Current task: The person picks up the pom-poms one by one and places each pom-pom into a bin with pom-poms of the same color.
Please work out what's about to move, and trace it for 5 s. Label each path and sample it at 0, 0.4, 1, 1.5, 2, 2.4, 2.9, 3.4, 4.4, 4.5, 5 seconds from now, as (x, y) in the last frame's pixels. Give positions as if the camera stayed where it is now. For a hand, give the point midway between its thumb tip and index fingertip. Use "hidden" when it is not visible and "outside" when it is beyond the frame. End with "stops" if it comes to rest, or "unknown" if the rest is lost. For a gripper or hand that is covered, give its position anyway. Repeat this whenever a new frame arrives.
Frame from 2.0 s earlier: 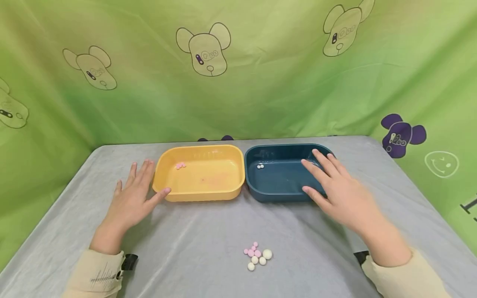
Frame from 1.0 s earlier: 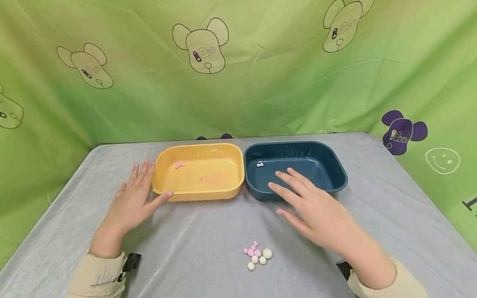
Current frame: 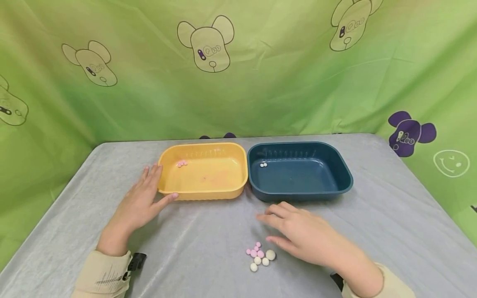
small pink pom-pom: (259, 244) (259, 244) (259, 244) (259, 244) (259, 246) (260, 246) (261, 244) (260, 241) (247, 228) (247, 224) (246, 215)
right hand: (274, 229) (271, 237) (270, 248) (271, 249) (272, 249) (272, 249) (274, 248) (275, 243) (261, 228) (261, 226) (259, 217)

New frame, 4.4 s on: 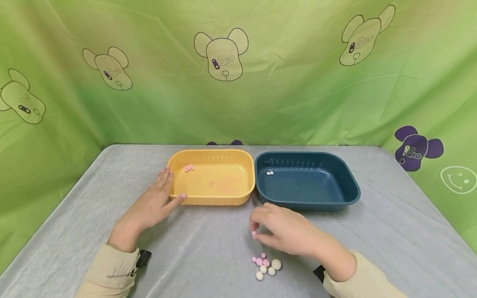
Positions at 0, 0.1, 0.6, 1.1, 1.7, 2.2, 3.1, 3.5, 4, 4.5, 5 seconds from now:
small pink pom-pom: (254, 233) (254, 230) (254, 221) (252, 217) (249, 207) (248, 203) (242, 187) (243, 179) (240, 173) (239, 169) (240, 163)
right hand: (268, 235) (268, 233) (266, 223) (265, 219) (261, 210) (260, 204) (254, 188) (253, 181) (252, 176) (251, 171) (253, 165)

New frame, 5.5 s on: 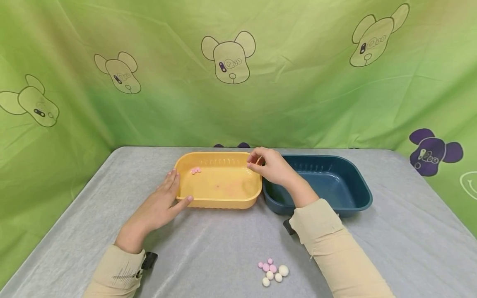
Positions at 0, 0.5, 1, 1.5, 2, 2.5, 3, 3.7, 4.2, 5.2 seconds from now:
small pink pom-pom: (248, 164) (248, 188) stops
right hand: (261, 165) (263, 165) (271, 168) (279, 175) (278, 186) (276, 202) (277, 216) (273, 239) (273, 254) (277, 271)

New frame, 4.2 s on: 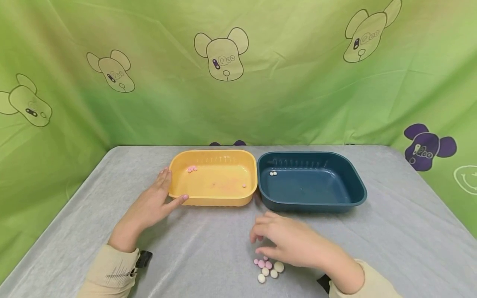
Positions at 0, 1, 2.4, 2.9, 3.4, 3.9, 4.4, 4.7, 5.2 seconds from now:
larger pink pom-pom: (261, 263) (261, 263) (261, 266) (260, 266) (259, 263) (260, 260) (259, 256) (259, 253) (259, 247)
right hand: (268, 250) (272, 267) (275, 271) (274, 269) (273, 269) (272, 266) (272, 263) (271, 260) (271, 253)

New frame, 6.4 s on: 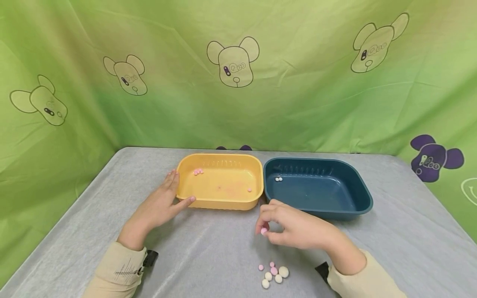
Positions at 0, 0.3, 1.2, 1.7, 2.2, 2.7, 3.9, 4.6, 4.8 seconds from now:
larger pink pom-pom: (264, 231) (263, 226) (258, 207) (257, 197) (256, 189) (256, 183) (254, 169) (227, 174) (227, 174)
right hand: (274, 235) (274, 230) (267, 210) (265, 200) (266, 191) (265, 184) (264, 171) stops

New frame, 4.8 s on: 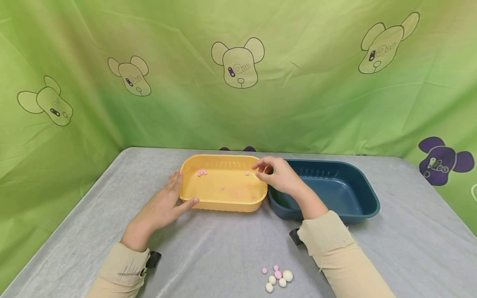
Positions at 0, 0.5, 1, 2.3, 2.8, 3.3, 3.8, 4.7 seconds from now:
right hand: (268, 172) (271, 171) (276, 174) (280, 190) (281, 196) (283, 202) (285, 207) (284, 218)

